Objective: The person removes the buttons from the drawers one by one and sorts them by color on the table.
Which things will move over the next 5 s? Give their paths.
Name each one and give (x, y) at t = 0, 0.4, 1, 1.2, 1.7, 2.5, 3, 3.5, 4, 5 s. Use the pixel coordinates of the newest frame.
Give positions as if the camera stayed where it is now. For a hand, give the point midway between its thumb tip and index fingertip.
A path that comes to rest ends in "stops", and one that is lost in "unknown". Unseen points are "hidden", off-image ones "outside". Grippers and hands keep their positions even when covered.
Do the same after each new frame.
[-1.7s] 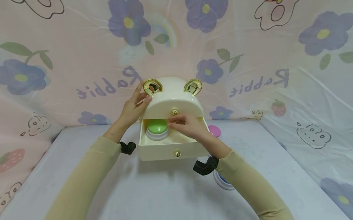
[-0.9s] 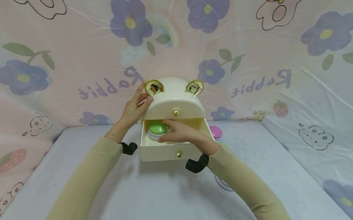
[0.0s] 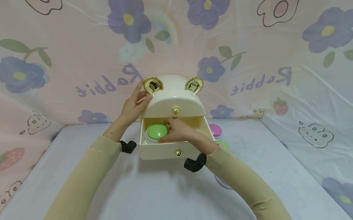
green button with white base: (157, 133) (157, 135) (157, 136) (158, 137) (157, 135) (156, 130) (157, 125) (164, 123) (179, 123) (211, 124)
right hand: (161, 135) (161, 135) (161, 138) (161, 138) (159, 136) (157, 131) (159, 123) (168, 121) (183, 122) (217, 123)

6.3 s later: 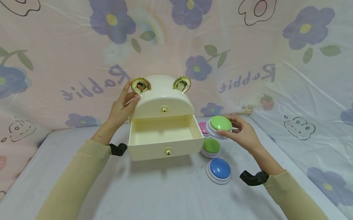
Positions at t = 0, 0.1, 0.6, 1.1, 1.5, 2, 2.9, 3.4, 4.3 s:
green button with white base: (220, 126) (219, 127) (221, 132) (225, 136) (226, 139) (227, 143) stops
right hand: (224, 125) (225, 126) (229, 132) (233, 136) (235, 138) (236, 144) (236, 144) (233, 139) (222, 133)

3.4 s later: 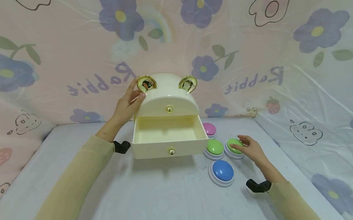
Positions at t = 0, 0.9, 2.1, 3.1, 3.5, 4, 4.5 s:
right hand: (237, 141) (226, 135) (212, 127) (182, 150) (174, 154) (172, 154) (173, 148)

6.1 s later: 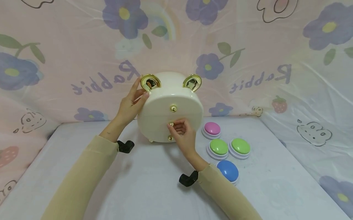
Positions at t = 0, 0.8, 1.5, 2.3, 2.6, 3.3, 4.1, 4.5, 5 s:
cream curved-base drawer with gold knob: (170, 138) (169, 138) (170, 138) (170, 138) (170, 139) (171, 147) (173, 151) stops
right hand: (172, 125) (172, 137) (171, 139) (171, 140) (172, 144) (173, 159) (177, 165) (176, 144) (170, 143)

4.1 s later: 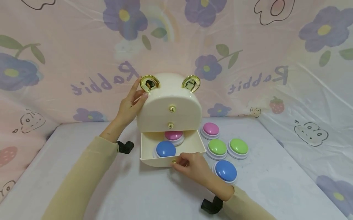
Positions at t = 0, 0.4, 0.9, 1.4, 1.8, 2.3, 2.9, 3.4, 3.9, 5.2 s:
blue button with white base: (165, 150) (165, 150) (165, 150) (164, 150) (164, 150) (164, 148) (165, 144) (166, 142) (175, 144) (210, 144)
right hand: (176, 165) (175, 144) (169, 143) (163, 150) (163, 150) (163, 148) (164, 143) (165, 140) (174, 143) (212, 142)

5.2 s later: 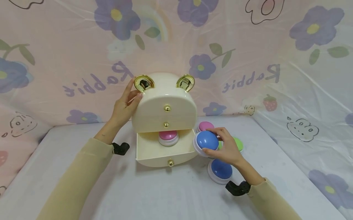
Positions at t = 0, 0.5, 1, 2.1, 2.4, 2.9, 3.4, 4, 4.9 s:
blue button with white base: (206, 143) (217, 144) (225, 147) (243, 157) (245, 161) (245, 166) stops
right hand: (207, 141) (218, 141) (226, 145) (245, 156) (247, 159) (246, 165) (245, 160) (236, 152) (213, 140)

